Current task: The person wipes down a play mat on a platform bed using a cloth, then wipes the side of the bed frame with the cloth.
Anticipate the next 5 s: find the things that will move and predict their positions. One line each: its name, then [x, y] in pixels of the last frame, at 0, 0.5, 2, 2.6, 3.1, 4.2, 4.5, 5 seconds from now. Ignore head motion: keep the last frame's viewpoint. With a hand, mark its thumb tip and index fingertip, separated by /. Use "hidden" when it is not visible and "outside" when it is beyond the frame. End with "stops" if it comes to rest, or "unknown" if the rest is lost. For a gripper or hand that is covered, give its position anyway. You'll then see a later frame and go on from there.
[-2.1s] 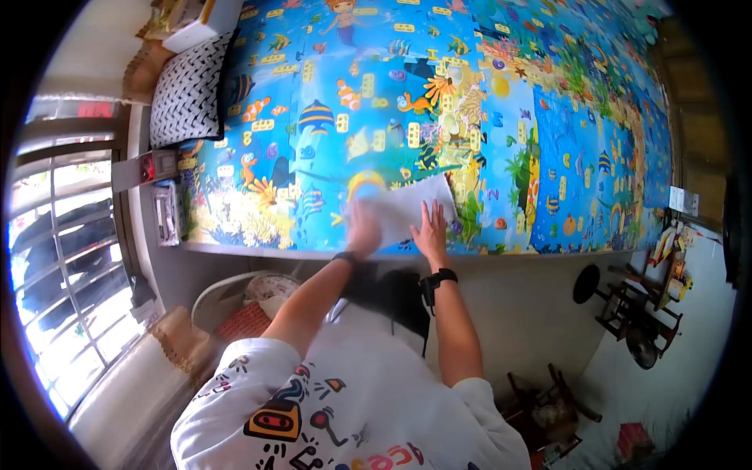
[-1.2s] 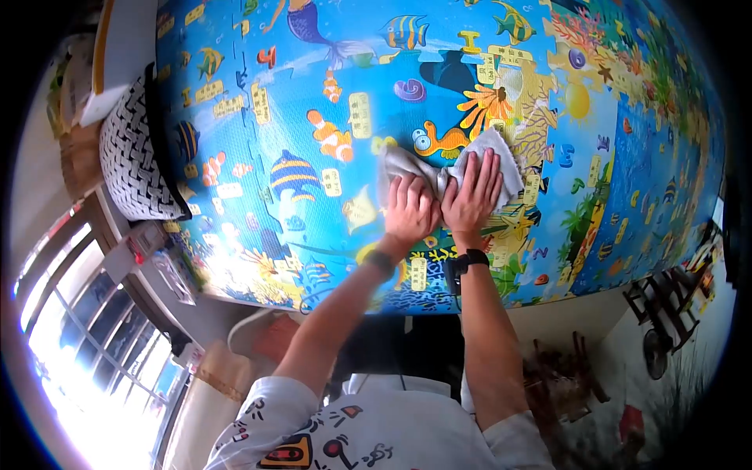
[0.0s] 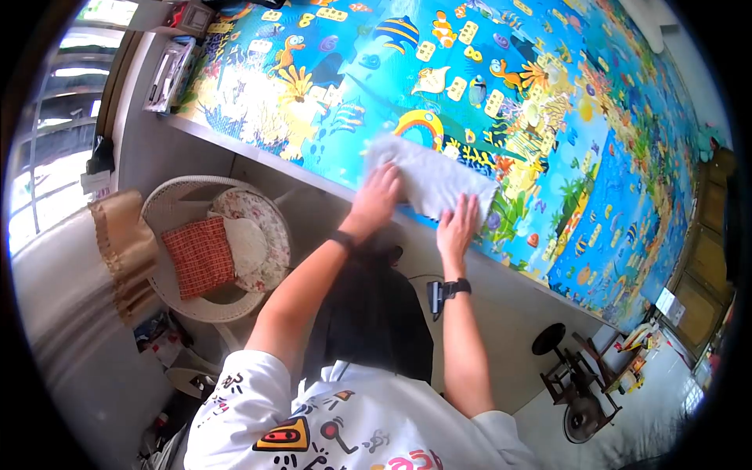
light grey cloth: [430, 180] [418, 196] [423, 174] [420, 172] [418, 173] [415, 179] [417, 170] [442, 75]
left hand: [394, 195]/[398, 176] [365, 168]/[354, 161] [385, 136]/[367, 129] [375, 126]/[367, 123] [364, 144]/[358, 133] [393, 174]/[398, 144] [405, 161]/[399, 133] [432, 60]/[430, 38]
right hand: [448, 210]/[464, 194] [468, 216]/[476, 213] [474, 201]/[478, 204] [448, 224]/[457, 223] [447, 222]/[456, 227] [433, 192]/[462, 182] [429, 166]/[461, 160] [460, 73]/[488, 70]

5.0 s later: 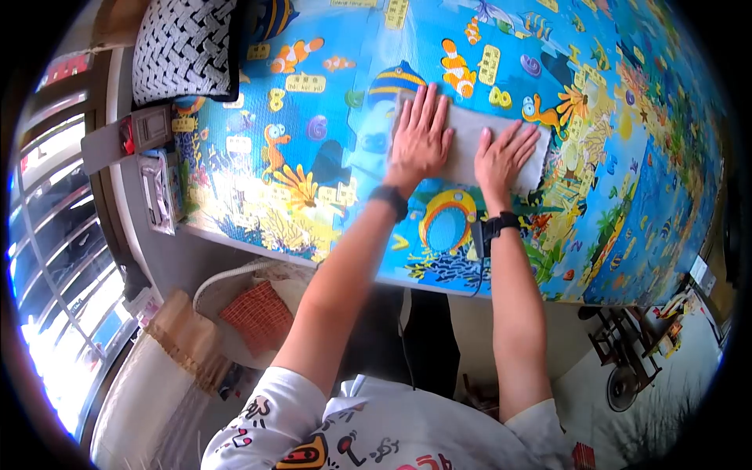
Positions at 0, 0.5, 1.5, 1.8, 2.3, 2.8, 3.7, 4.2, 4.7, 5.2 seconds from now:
light grey cloth: [466, 143] [482, 35] [495, 32] [491, 66] [490, 204] [495, 282] [562, 152] [581, 108] [593, 93] [589, 91]
left hand: [452, 130]/[443, 95] [466, 15]/outside [477, 16]/outside [474, 54]/[455, 26] [484, 208]/[474, 180] [486, 277]/[479, 256] [561, 142]/[560, 110] [582, 97]/[581, 68] [593, 82]/[594, 58] [588, 67]/[583, 40]
right hand: [486, 130]/[521, 120] [499, 22]/[531, 17] [503, 10]/[535, 1] [504, 49]/[533, 36] [503, 188]/[525, 171] [507, 275]/[533, 266] [573, 146]/[589, 132] [593, 103]/[603, 89] [604, 90]/[612, 78] [603, 85]/[609, 74]

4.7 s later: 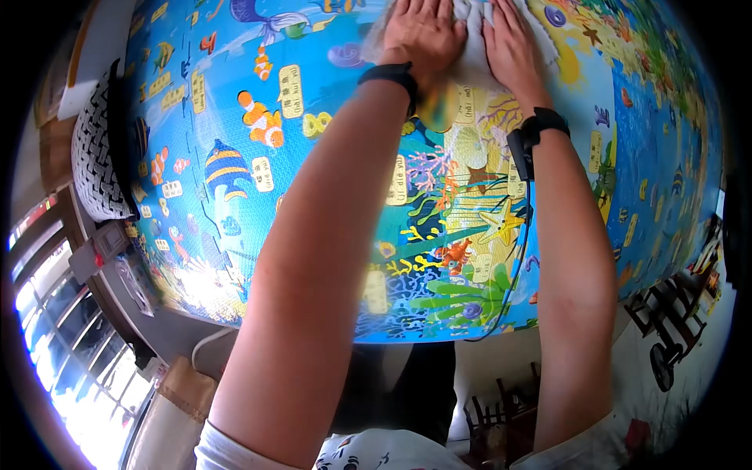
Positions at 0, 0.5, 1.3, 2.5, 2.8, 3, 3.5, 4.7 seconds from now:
light grey cloth: [474, 35] [469, 37] [503, 149] [539, 269] [551, 213] [555, 174] [546, 63] [560, 239]
left hand: [460, 19]/outside [446, 3]/outside [494, 143]/[467, 111] [533, 277]/[523, 258] [545, 218]/[534, 190] [553, 182]/[541, 151] [545, 65]/[525, 31] [550, 243]/[548, 218]
right hand: [489, 22]/outside [484, 15]/outside [507, 137]/[516, 102] [547, 251]/[547, 229] [557, 195]/[559, 165] [561, 155]/[559, 124] [544, 45]/[532, 15] [573, 228]/[589, 204]

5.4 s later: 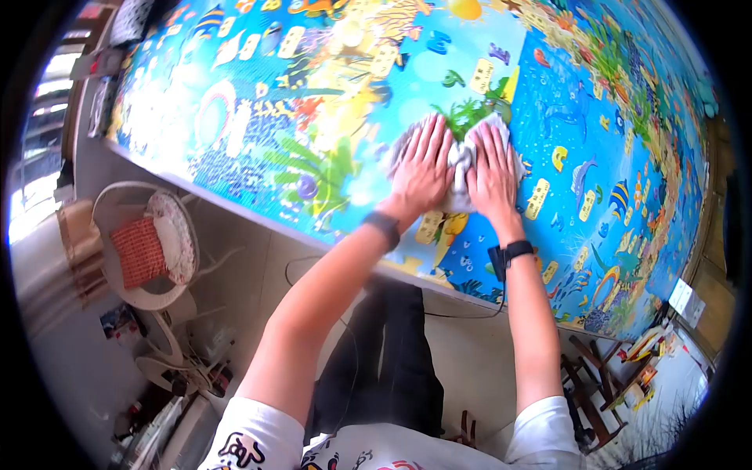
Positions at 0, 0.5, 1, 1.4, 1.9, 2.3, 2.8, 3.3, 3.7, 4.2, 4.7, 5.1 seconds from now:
light grey cloth: [459, 164] [511, 45] [510, 22] [512, 51] [482, 189] [503, 270] [557, 172] [570, 84] [566, 61] [591, 115] [584, 223] [520, 302]
left hand: [453, 167]/[447, 131] [509, 38]/[496, 13] [503, 3]/outside [506, 37]/[498, 12] [468, 195]/[462, 160] [494, 272]/[486, 242] [552, 170]/[553, 137] [567, 76]/[562, 48] [565, 52]/[559, 26] [588, 113]/[580, 84] [579, 229]/[585, 203] [514, 310]/[523, 282]
right hand: [473, 166]/[475, 132] [518, 39]/[522, 18] [522, 6]/outside [527, 38]/[539, 26] [495, 181]/[514, 154] [514, 268]/[524, 242] [565, 169]/[575, 145] [577, 81]/[584, 64] [573, 56]/[579, 42] [602, 108]/[615, 98] [590, 218]/[607, 205] [524, 308]/[544, 286]

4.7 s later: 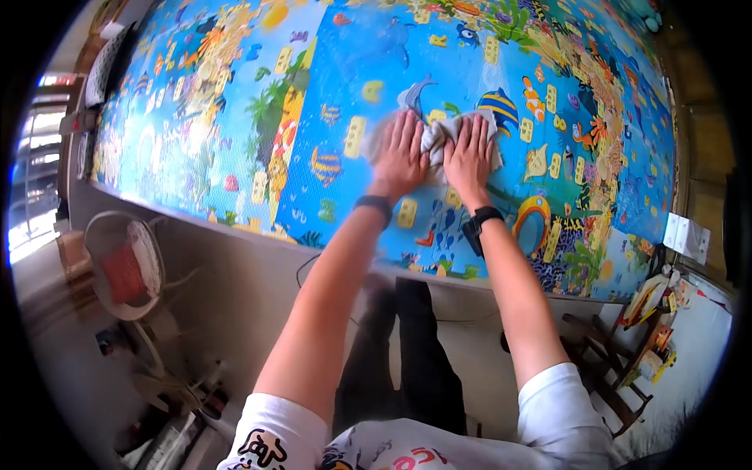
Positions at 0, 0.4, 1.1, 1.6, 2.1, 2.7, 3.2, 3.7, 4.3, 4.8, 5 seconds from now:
light grey cloth: [436, 146] [376, 250] [381, 85] [376, 10] [376, 0] [376, 19] [451, 40] [587, 105] [609, 152] [559, 119] [517, 90]
left hand: [426, 153]/[418, 121] [367, 259]/[361, 224] [367, 76]/[351, 49] [364, 5]/outside outside [368, 14]/outside [446, 42]/[433, 21] [586, 104]/[586, 82] [609, 142]/[614, 125] [556, 114]/[557, 88] [507, 76]/[506, 51]
right hand: [449, 140]/[467, 118] [391, 260]/[403, 228] [393, 78]/[399, 52] outside outside [384, 13]/outside [454, 36]/[454, 21] [590, 102]/[594, 92] [610, 155]/[618, 148] [567, 134]/[583, 133] [527, 96]/[544, 91]

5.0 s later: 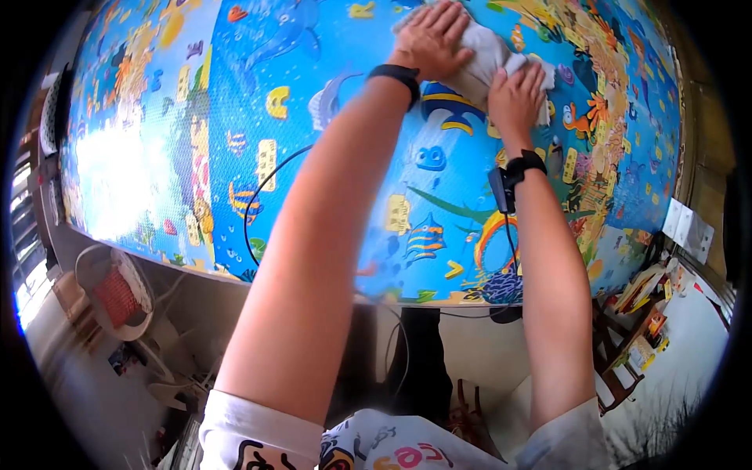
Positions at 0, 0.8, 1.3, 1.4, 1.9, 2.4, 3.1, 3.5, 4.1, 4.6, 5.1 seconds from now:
light grey cloth: [484, 65] [456, 113] [597, 171] [604, 185] [600, 201] [496, 194] [392, 289] [532, 282] [585, 251] [606, 184] [614, 126]
left hand: [468, 47]/[465, 12] [443, 114]/[424, 78] [593, 171]/[597, 145] [599, 182]/[606, 156] [600, 205]/[606, 184] [493, 204]/[490, 171] [387, 291]/[369, 275] [521, 288]/[521, 268] [582, 253]/[591, 230] [603, 184]/[614, 160] [613, 128]/[620, 104]
right hand: [499, 70]/[525, 62] [470, 118]/[477, 90] [604, 169]/[617, 158] [611, 182]/[624, 173] [604, 197]/[620, 191] [509, 191]/[536, 175] [402, 291]/[400, 269] [536, 285]/[550, 266] [588, 252]/[601, 234] [608, 182]/[616, 164] [615, 122]/[620, 104]

